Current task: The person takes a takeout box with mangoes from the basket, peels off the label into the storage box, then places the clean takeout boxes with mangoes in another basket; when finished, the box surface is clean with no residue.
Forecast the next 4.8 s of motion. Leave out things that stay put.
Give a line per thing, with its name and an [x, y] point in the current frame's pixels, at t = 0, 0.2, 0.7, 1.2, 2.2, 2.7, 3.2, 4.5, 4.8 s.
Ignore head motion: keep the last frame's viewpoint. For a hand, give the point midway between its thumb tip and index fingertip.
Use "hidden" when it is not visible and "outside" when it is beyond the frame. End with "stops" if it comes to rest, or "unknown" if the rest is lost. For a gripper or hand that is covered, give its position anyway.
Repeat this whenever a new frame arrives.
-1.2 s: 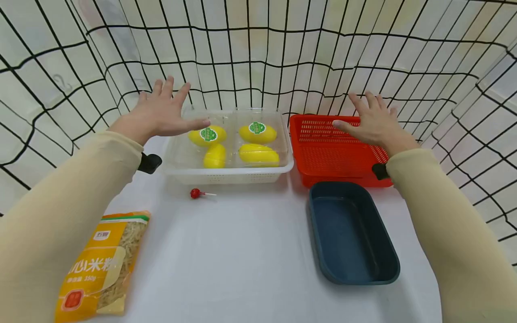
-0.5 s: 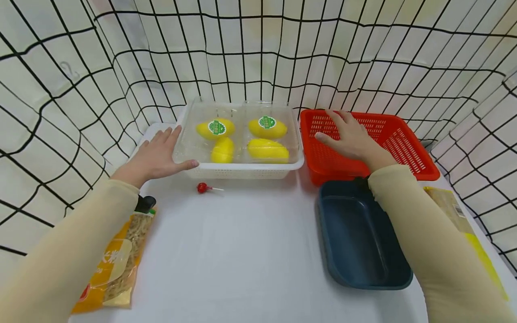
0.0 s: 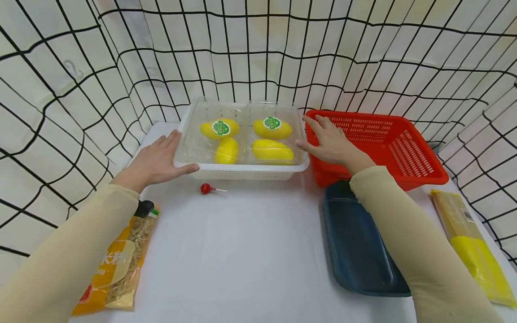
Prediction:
clear plastic takeout box with two mangoes: [273, 136] [273, 136] [273, 136] [274, 137] [270, 125] [269, 126] [268, 127] [275, 145] [267, 184]
round green and white sticker label: [272, 123] [272, 123] [272, 123] [271, 123] [265, 113] [262, 114] [263, 115] [270, 135] [265, 175]

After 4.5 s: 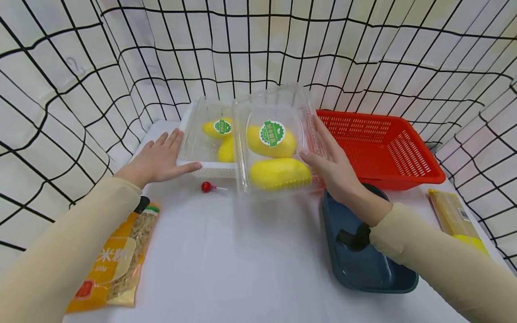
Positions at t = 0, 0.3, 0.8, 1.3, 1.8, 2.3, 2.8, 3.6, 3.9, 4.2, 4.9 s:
clear plastic takeout box with two mangoes: [276, 144] [268, 182] [266, 233] [264, 237] [264, 236] hidden hidden [265, 236] stops
round green and white sticker label: [271, 134] [266, 173] [264, 221] [266, 224] [266, 223] hidden hidden [267, 223] [267, 224] [265, 224] [262, 221]
right hand: [297, 134] [294, 175] [286, 223] [284, 229] [284, 229] unknown

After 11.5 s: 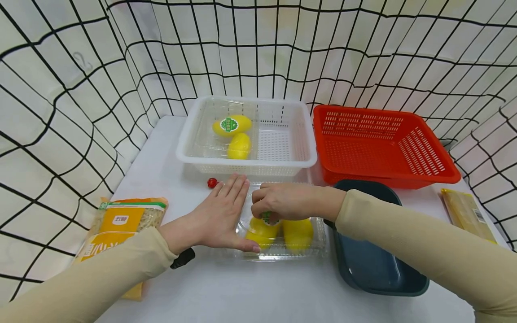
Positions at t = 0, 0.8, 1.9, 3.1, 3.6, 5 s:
round green and white sticker label: [268, 216] [273, 216] [277, 213] [300, 204] [330, 202] [350, 213]
right hand: [254, 224] [253, 216] [265, 208] [298, 200] [326, 195] [339, 204]

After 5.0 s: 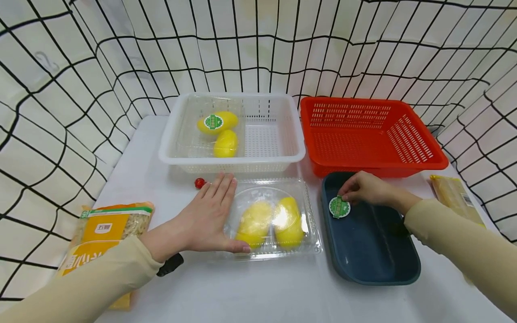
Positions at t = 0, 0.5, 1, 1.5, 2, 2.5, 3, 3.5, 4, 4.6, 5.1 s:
right hand: [329, 198] [324, 198] [323, 199] [325, 200] [327, 197] [306, 189] [276, 205] [269, 213] [268, 213] [262, 218] [261, 197]

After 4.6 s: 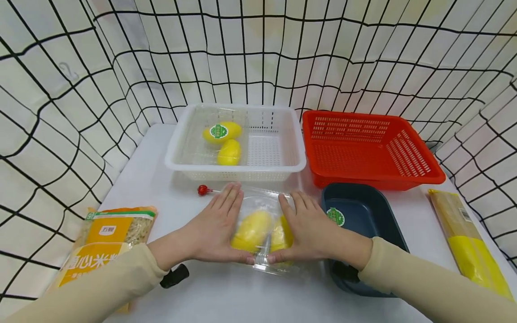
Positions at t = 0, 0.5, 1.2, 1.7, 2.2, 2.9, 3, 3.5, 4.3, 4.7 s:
clear plastic takeout box with two mangoes: [262, 229] [259, 232] [257, 239] [260, 241] [261, 239] [259, 236] [259, 236] [262, 236] [268, 234] [288, 213]
left hand: [239, 223] [234, 221] [220, 211] [231, 207] [228, 209] [224, 206] [222, 201] [186, 148] [185, 147] unknown
right hand: [264, 223] [263, 204] [273, 220] [272, 214] [272, 212] [264, 218] [265, 218] [268, 218] [274, 217] [297, 194]

